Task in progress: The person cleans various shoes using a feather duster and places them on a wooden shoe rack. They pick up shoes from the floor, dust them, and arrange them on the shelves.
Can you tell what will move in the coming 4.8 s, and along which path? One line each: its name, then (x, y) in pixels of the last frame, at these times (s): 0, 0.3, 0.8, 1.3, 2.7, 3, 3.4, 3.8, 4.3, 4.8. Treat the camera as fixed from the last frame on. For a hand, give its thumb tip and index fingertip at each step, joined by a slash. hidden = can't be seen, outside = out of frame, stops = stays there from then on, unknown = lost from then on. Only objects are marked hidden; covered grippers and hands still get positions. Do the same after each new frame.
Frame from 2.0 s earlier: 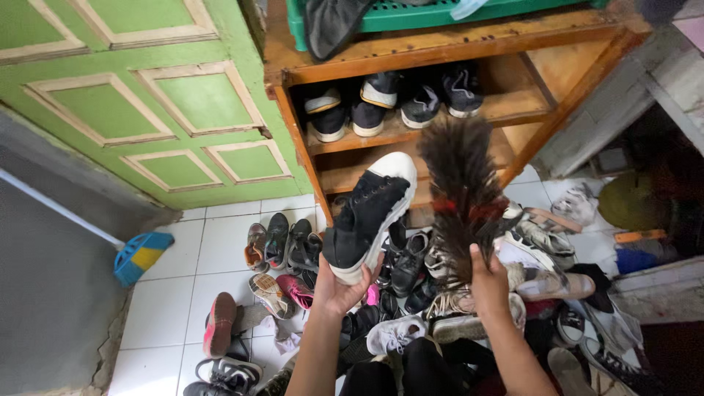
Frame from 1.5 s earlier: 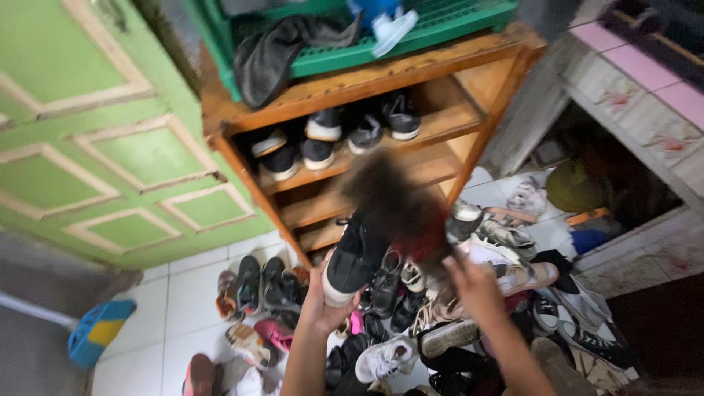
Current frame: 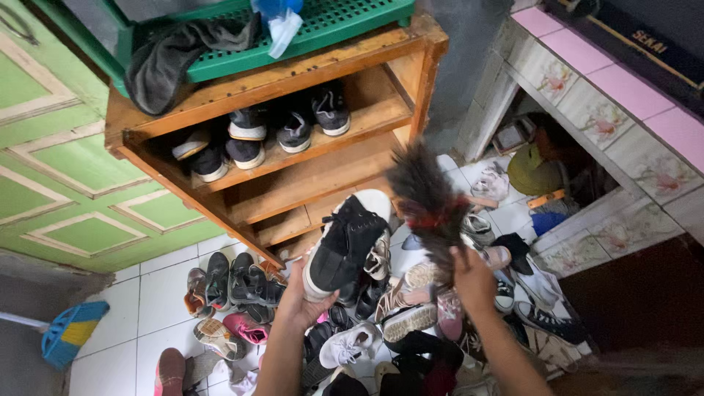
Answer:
feather duster: (431, 209) (437, 220) (421, 212) (369, 245) (383, 201) (398, 209) (335, 2) (312, 4) stops
black canvas sneaker with white sole: (347, 244) (352, 246) (356, 252) (343, 252) (328, 235) (319, 243) (337, 212) (324, 170) (317, 127) (292, 133)
left hand: (300, 257)/(325, 261) (309, 257)/(328, 260) (337, 259)/(335, 239) (315, 258)/(340, 254) (290, 245)/(307, 238) (282, 250)/(305, 249) (299, 231)/(323, 229) (305, 213)/(331, 199) (274, 145)/(250, 126) (255, 146)/(222, 142)
right hand: (449, 251)/(461, 244) (456, 252)/(459, 252) (459, 239)/(467, 234) (423, 279)/(430, 278) (411, 257)/(420, 262) (417, 254)/(425, 253) (354, 62)/(370, 40) (306, 218)/(329, 167) (316, 147)/(331, 119) (282, 143)/(301, 111)

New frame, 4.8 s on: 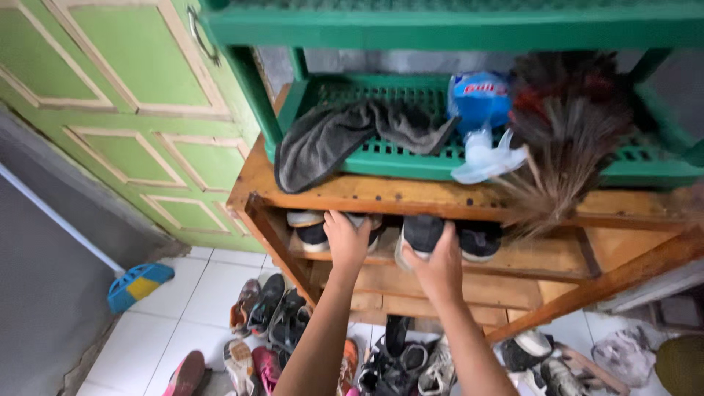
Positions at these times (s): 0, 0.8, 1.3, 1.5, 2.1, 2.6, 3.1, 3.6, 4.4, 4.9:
black canvas sneaker with white sole: (420, 239) (415, 226) (413, 224) (411, 223) (407, 212) stops
left hand: (368, 222)/(335, 204) (373, 222)/(340, 205) (385, 215)/(349, 199) (383, 212)/(342, 205) (406, 292)/(382, 259) outside/(424, 387) outside outside outside outside
right hand: (404, 245)/(442, 215) (418, 207)/(438, 195) (395, 225)/(428, 209) (396, 224)/(427, 215) (417, 273)/(447, 258) outside outside outside outside outside

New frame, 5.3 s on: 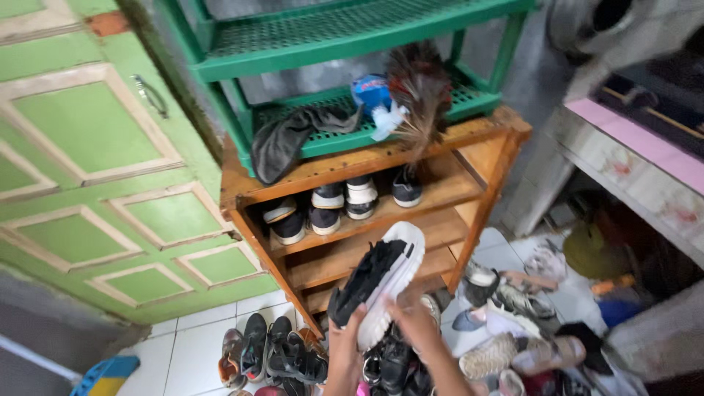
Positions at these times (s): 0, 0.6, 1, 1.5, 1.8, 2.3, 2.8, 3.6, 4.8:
feather duster: (419, 93) (434, 101) (403, 237) (426, 262) (389, 288) (414, 253) (355, 258) (364, 269) (421, 260)
black canvas sneaker with white sole: (376, 282) (391, 236) (367, 259) (330, 307) (311, 299) (306, 300) (294, 301) (317, 308) (325, 306)
left hand: (362, 308)/(349, 294) (381, 271)/(360, 265) (375, 297)/(341, 277) (332, 332)/(296, 314) (314, 323)/(281, 309) (314, 327)/(280, 310) (316, 309)/(282, 292) (334, 331)/(311, 300) (316, 333)/(298, 315)
right hand: (387, 305)/(403, 297) (438, 125)/(437, 116) (455, 272)/(461, 261) (455, 295)/(457, 287) (412, 295)/(419, 299) (436, 285)/(439, 275) (412, 297)/(410, 280) (413, 294)/(416, 283) (430, 294)/(432, 292)

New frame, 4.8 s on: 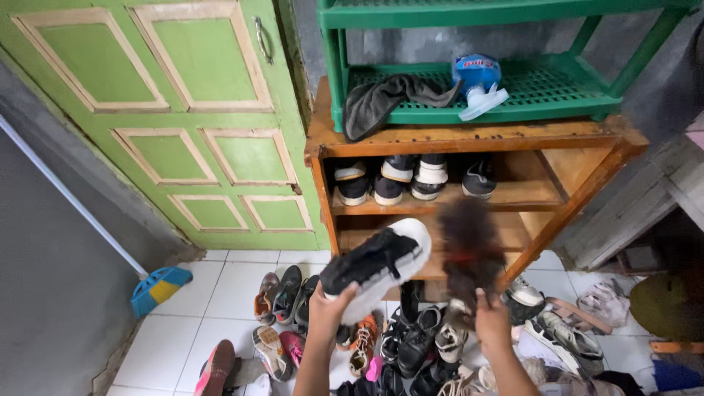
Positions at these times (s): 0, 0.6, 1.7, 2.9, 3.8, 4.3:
feather duster: (471, 253) (514, 222) (467, 224) (548, 183) (515, 126) (515, 126)
black canvas sneaker with white sole: (376, 264) (433, 274) (394, 261) (445, 257) (522, 227) (548, 175)
left hand: (357, 288)/(344, 268) (367, 280)/(390, 285) (341, 278)/(363, 274) (386, 287)/(418, 287) (460, 271)/(483, 268) (490, 221)/(487, 208)
right hand: (472, 287)/(473, 287) (475, 266)/(466, 274) (483, 282)/(488, 269) (545, 241)/(554, 233) (483, 280)/(510, 253) (525, 216)/(544, 192)

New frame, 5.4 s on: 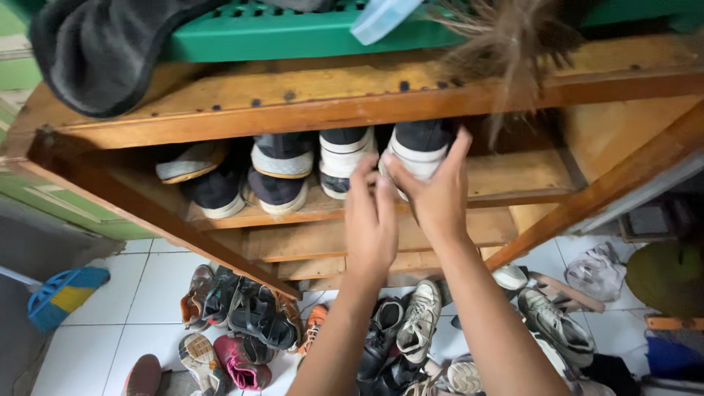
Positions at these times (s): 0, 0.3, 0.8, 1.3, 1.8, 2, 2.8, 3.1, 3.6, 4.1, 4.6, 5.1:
left hand: (383, 184)/(371, 159) (314, 170)/(245, 142) (307, 145)/(245, 125) (373, 226)/(339, 175) (389, 290)/(367, 244) (401, 345)/(387, 305) outside outside (408, 356)/(400, 331) (416, 356)/(415, 337) outside outside
right hand: (389, 162)/(450, 130) (390, 162)/(455, 128) (403, 164)/(458, 129) (400, 191)/(450, 145) (440, 295)/(475, 273) (432, 358)/(440, 341) outside outside (445, 384)/(456, 380) outside outside outside

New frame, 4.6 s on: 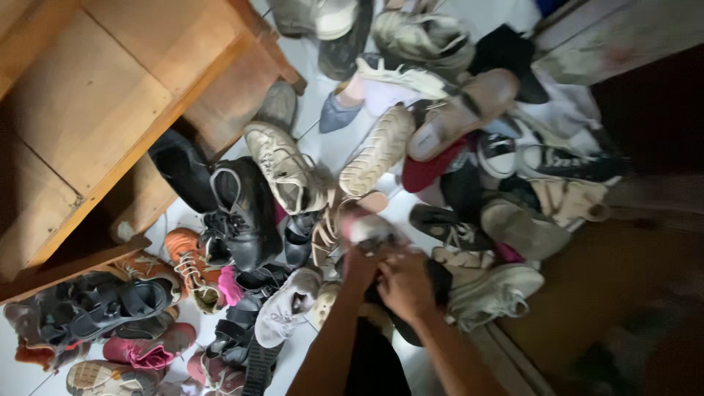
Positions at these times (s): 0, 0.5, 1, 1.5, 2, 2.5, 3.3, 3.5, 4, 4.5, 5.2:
pale pink sneaker with white stripes: (366, 231) (358, 278) (275, 341) (267, 296) (278, 265) stops
black strapped sandal: (236, 327) (236, 327) (236, 327) (236, 327) (236, 327) (236, 327) (236, 327) (254, 315) (229, 329) (140, 393) (204, 317)
left hand: (382, 248)/(367, 240) (342, 295)/(343, 296) (274, 359)/(278, 352) (270, 330)/(279, 318) (298, 331)/(313, 319) (208, 380)/(223, 358) (220, 349)/(235, 340) (257, 314)/(268, 311) (234, 335)/(250, 329) outside (222, 346)/(204, 341)
right hand: (384, 279)/(384, 266) (365, 330)/(399, 307) (285, 371)/(310, 336) (355, 318)/(375, 299) (356, 325)/(377, 301) (283, 352)/(301, 321) (270, 321)/(292, 300) (271, 302)/(284, 283) (237, 332)/(249, 318) (150, 375)/(175, 367) (280, 305)/(288, 286)

